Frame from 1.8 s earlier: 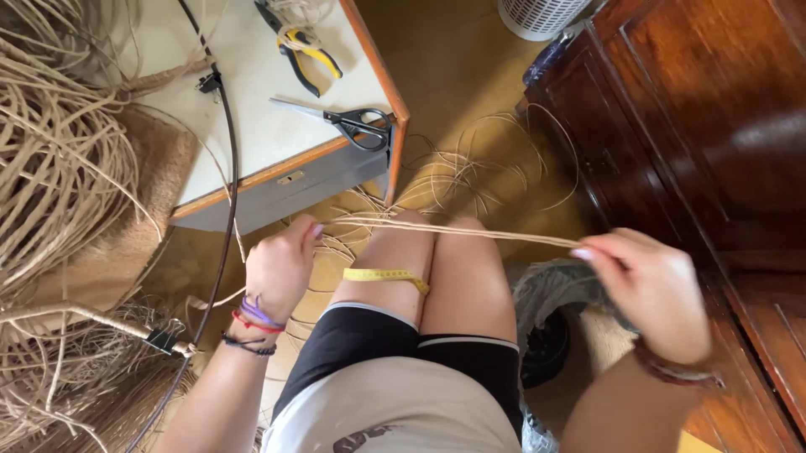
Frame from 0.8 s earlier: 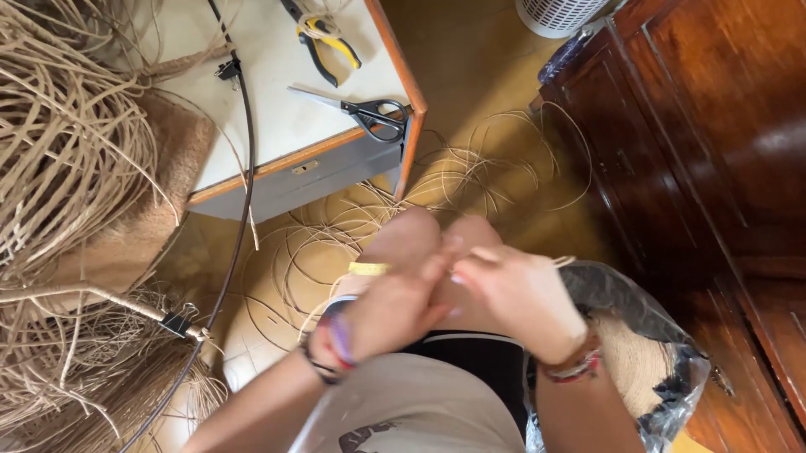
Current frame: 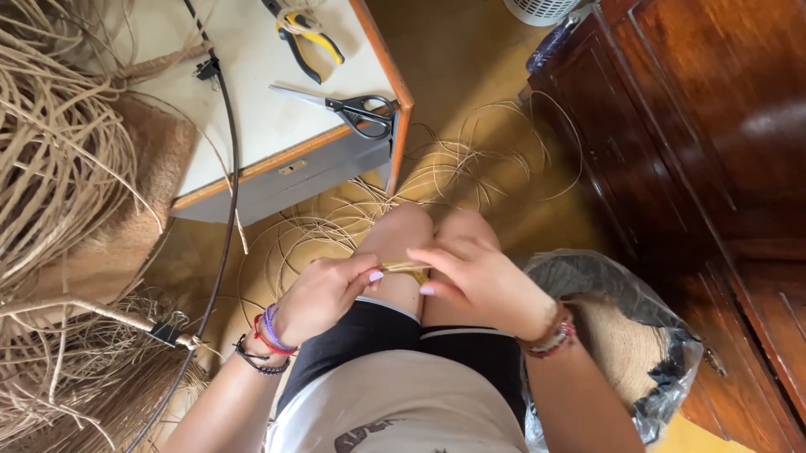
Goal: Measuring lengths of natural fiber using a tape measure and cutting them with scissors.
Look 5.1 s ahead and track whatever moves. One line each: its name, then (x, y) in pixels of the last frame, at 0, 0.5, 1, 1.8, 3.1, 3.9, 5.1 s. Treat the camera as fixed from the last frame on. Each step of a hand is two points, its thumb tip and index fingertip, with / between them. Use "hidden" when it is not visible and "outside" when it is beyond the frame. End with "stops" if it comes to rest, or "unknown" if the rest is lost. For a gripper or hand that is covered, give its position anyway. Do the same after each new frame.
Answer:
black-handled scissors: (339, 107) (339, 107) (333, 106) (420, 226) (319, 105) (330, 105) (330, 105)
bunch of tan fiber strands: (399, 266) (424, 261) (370, 202) (401, 213) (353, 198) (431, 204) (487, 210)
left hand: (378, 273)/(372, 285) (426, 276)/(435, 259) (350, 217)/(363, 226) (383, 229)/(389, 246) (348, 206)/(369, 226) (427, 209)/(453, 210) (360, 236)/(354, 231)
right hand: (419, 285)/(409, 250) (444, 257)/(450, 259) (383, 144)/(362, 103) (438, 286)/(425, 253) (354, 131)/(353, 121) (443, 226)/(434, 271) (624, 180)/(623, 205)

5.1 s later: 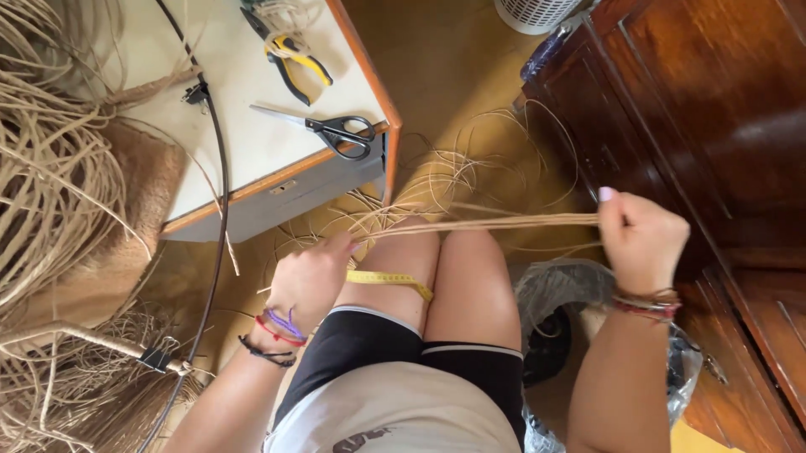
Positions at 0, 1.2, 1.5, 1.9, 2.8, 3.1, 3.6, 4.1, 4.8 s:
bunch of tan fiber strands: (476, 224) (474, 258) (450, 222) (471, 257) (448, 224) (437, 217) (424, 248) (430, 232) (436, 233)
left hand: (350, 251)/(344, 247) (466, 273)/(455, 267) (324, 265)/(321, 256) (470, 265)/(457, 255) (344, 257)/(342, 255) (345, 275)/(346, 242) (426, 256)/(412, 256) (322, 272)/(316, 275) (325, 252)/(318, 255)
right hand: (613, 193)/(612, 218) (490, 227)/(499, 251) (590, 201)/(593, 233) (482, 225)/(498, 255) (568, 196)/(578, 241) (552, 189)/(560, 231) (425, 218)/(451, 240) (537, 178)/(554, 219) (559, 196)/(571, 247)

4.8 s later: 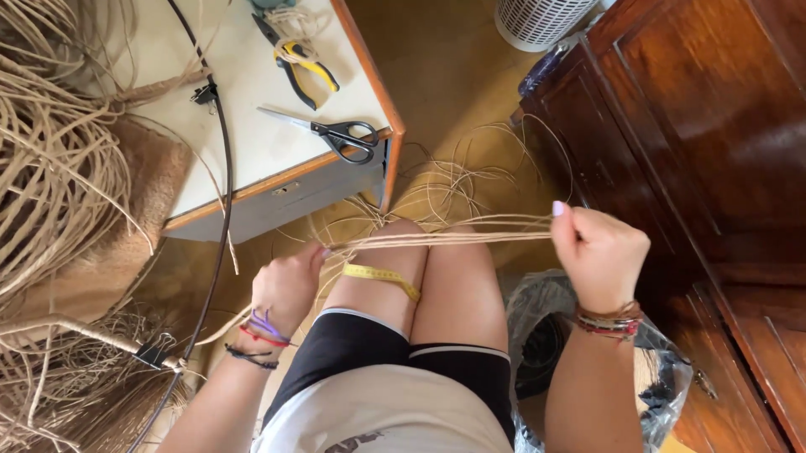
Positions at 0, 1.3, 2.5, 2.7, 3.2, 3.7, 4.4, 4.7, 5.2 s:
black-handled scissors: (324, 130) (324, 130) (324, 130) (324, 130) (324, 130) (324, 130) (324, 130) (326, 132) (418, 203)
bunch of tan fiber strands: (441, 238) (444, 233) (426, 268) (427, 242) (423, 273) (390, 268) (374, 240) (372, 224) (364, 229)
left hand: (328, 254)/(321, 257) (339, 262)/(332, 266) (426, 282)/(411, 284) (347, 268)/(344, 272) (428, 284)/(422, 268) (337, 290)/(327, 304) (385, 253)/(380, 221) (354, 245)/(363, 248) (343, 253)/(355, 262)
right hand: (564, 204)/(574, 254) (566, 198)/(577, 247) (439, 234)/(459, 260) (513, 207)/(529, 243) (425, 243)/(447, 263) (443, 234)/(467, 255) (371, 225)/(394, 227) (376, 162)/(355, 125) (429, 246)/(431, 212)

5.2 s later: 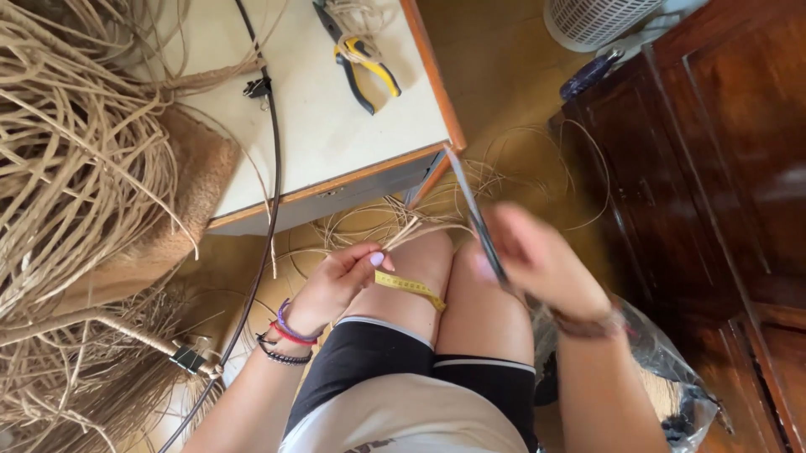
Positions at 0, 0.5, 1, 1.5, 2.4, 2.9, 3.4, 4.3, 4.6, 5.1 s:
black-handled scissors: (480, 226) (491, 289) (484, 295) (382, 130) (387, 140) stops
bunch of tan fiber strands: (402, 235) (447, 270) (430, 264) (402, 252) (501, 225) (507, 199) (497, 273) (510, 262) (495, 268) (499, 255)
left hand: (379, 258)/(390, 268) (419, 283)/(431, 294) (412, 276)/(421, 296) (389, 275)/(398, 299) (492, 251)/(514, 253) (514, 230)/(538, 224) (490, 290)/(495, 273) (418, 275)/(414, 250) (381, 293)/(376, 245) (363, 260)/(358, 254)
right hand: (478, 267)/(482, 229) (482, 320)/(471, 305) (473, 332)/(485, 328) (409, 148)/(410, 130) (500, 296)/(489, 296) (508, 277)/(491, 285) (514, 277)/(513, 269) (603, 258)/(611, 291) (600, 265)/(604, 304) (647, 259)/(647, 307)

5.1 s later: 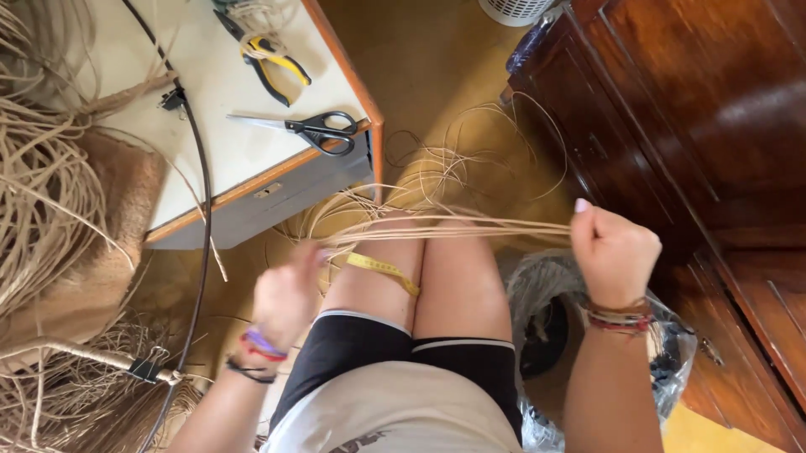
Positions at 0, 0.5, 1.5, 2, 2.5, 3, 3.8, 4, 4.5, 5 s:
bunch of tan fiber strands: (447, 229) (454, 251) (438, 228) (445, 229) (446, 259) (435, 269) (444, 284) (446, 267) (417, 229) (438, 255)
left hand: (321, 258)/(316, 253) (427, 271)/(412, 273) (336, 270)/(339, 262) (343, 267)/(348, 263) (413, 282)/(407, 282) (443, 317)/(432, 269) (446, 300)/(442, 230) (380, 280)/(387, 274) (300, 262)/(301, 249) (364, 275)/(375, 260)
right hand: (583, 206)/(592, 253) (495, 226)/(515, 251) (542, 194)/(549, 235) (554, 196)/(568, 236) (484, 229)/(503, 256) (437, 234)/(456, 260) (451, 291)/(456, 284) (517, 267)/(503, 272) (535, 230)/(531, 241) (507, 256)/(505, 258)

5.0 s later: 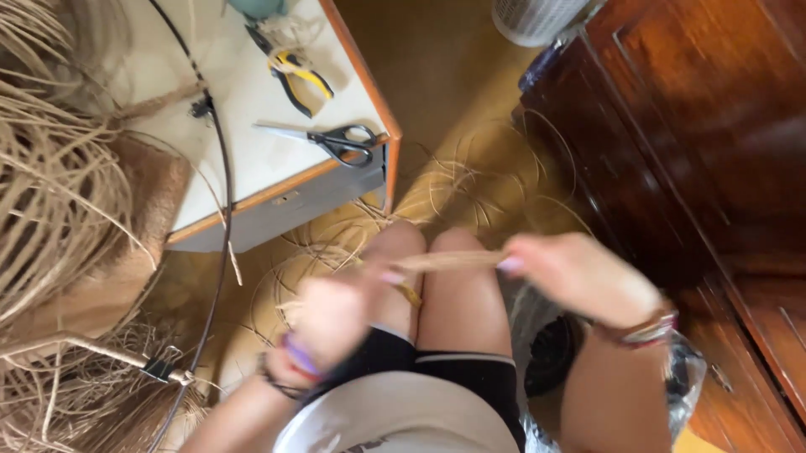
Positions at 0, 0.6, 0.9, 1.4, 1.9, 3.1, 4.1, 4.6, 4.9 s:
black-handled scissors: (319, 138) (319, 138) (319, 138) (319, 138) (319, 138) (347, 140) (408, 209) (317, 134) (290, 127)
bunch of tan fiber strands: (447, 260) (443, 270) (424, 264) (430, 267) (434, 281) (341, 217) (394, 244) (367, 237) (374, 241)
left hand: (374, 279)/(385, 264) (382, 290)/(391, 272) (343, 282)/(352, 270) (352, 284)/(354, 284) (389, 295)/(402, 284) (335, 234)/(349, 249) (383, 259)/(383, 266) (356, 251)/(363, 258) (368, 242)/(384, 255)
right hand: (516, 264)/(513, 266) (500, 268)/(490, 262) (500, 264)/(496, 263) (514, 265)/(512, 265) (476, 286)/(482, 283) (387, 176)/(387, 152) (419, 254)/(428, 217) (353, 154)/(345, 144) (365, 287)/(351, 253)

